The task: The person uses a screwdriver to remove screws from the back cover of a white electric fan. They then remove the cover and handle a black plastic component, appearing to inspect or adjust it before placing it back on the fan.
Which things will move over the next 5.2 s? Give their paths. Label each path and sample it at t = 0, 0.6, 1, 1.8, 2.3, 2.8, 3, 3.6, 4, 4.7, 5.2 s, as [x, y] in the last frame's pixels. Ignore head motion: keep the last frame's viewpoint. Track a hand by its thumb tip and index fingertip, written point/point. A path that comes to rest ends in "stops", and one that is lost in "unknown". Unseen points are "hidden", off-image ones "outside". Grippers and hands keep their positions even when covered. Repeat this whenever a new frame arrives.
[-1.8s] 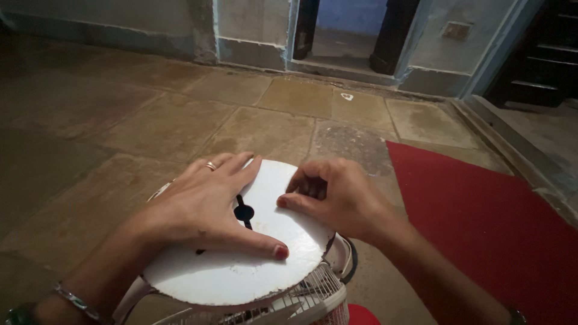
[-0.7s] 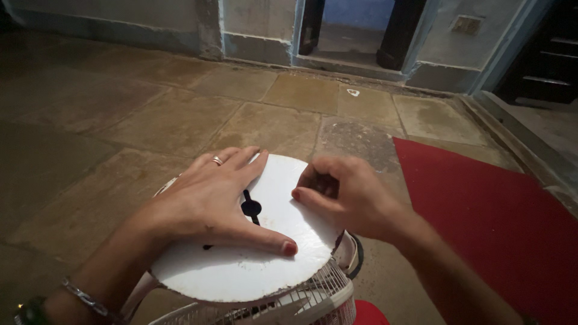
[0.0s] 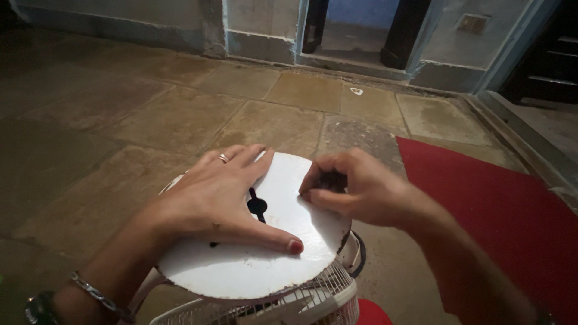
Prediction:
right hand: [310, 200]/[303, 193] [307, 196]/[304, 191] [310, 193]/[306, 191] [315, 197]/[308, 189] [307, 196]/[304, 186] [309, 196]/[304, 185] [308, 194]/[298, 183] [306, 196]/[297, 187] [304, 192]/[301, 188] [302, 189]/[299, 184] [309, 200]/[303, 193]

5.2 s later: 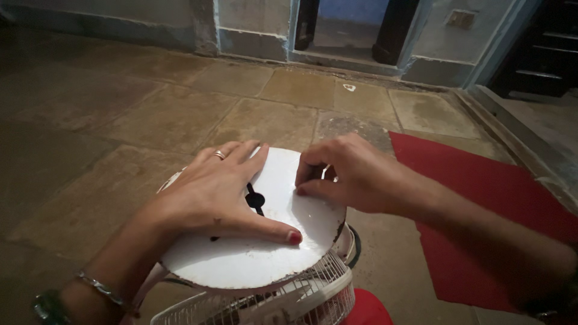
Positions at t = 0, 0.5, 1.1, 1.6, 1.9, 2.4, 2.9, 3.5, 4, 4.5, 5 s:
right hand: [305, 192]/[300, 186] [303, 188]/[296, 182] [297, 190]/[295, 179] [299, 189]/[293, 176] [304, 190]/[295, 182] [303, 191]/[293, 182] [297, 190]/[291, 178] [298, 193]/[295, 183] stops

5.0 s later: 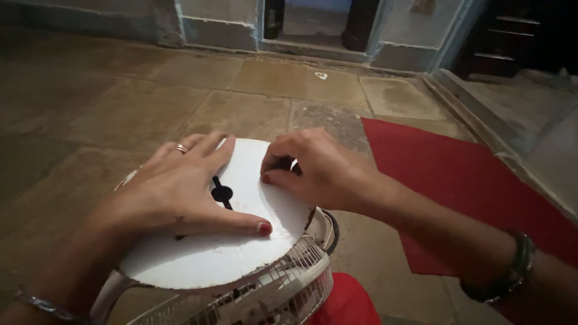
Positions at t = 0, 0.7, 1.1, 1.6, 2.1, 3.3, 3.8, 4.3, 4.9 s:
right hand: [270, 177]/[262, 172] [266, 176]/[259, 174] [275, 163]/[260, 155] [273, 175]/[267, 170] [272, 179]/[264, 174] [274, 175]/[262, 165] [265, 178]/[269, 168] [265, 179]/[263, 168] [269, 178]/[268, 169]

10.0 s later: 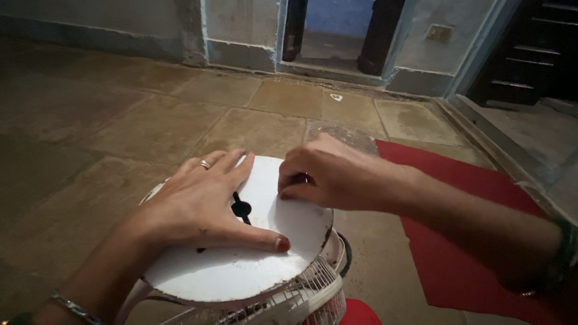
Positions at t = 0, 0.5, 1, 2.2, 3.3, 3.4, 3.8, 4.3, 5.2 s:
right hand: [286, 196]/[283, 191] [293, 197]/[285, 194] [284, 197]/[287, 189] [290, 197]/[292, 188] [292, 200]/[293, 197] [290, 198]/[292, 197] [289, 197]/[289, 196] [352, 130]/[346, 129] [357, 194]/[360, 191]

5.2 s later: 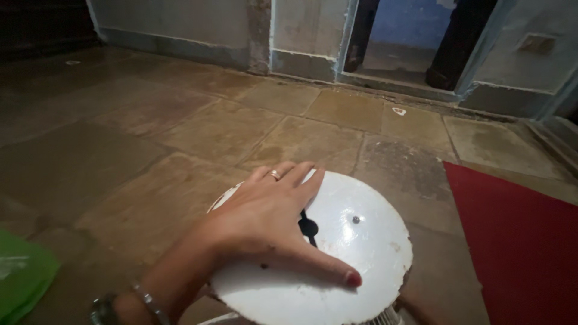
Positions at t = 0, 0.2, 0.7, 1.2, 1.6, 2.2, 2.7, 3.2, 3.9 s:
black-handled screwdriver: hidden [430, 226] [462, 167] [413, 171] [404, 172] [397, 172] [392, 170] [388, 167] [393, 170]
left hand: [343, 288]/[309, 174] [344, 290]/[318, 173] [342, 292]/[329, 184] [339, 298]/[331, 188] [339, 297]/[329, 187] [339, 297]/[330, 185] [336, 296]/[330, 189] stops
right hand: [420, 221]/[424, 218] [472, 200]/[477, 190] [493, 155]/[509, 112] [432, 162]/[444, 119] [422, 160]/[435, 122] [411, 158]/[423, 124] [412, 158]/[403, 117] [405, 154]/[392, 126] [407, 165]/[404, 139]

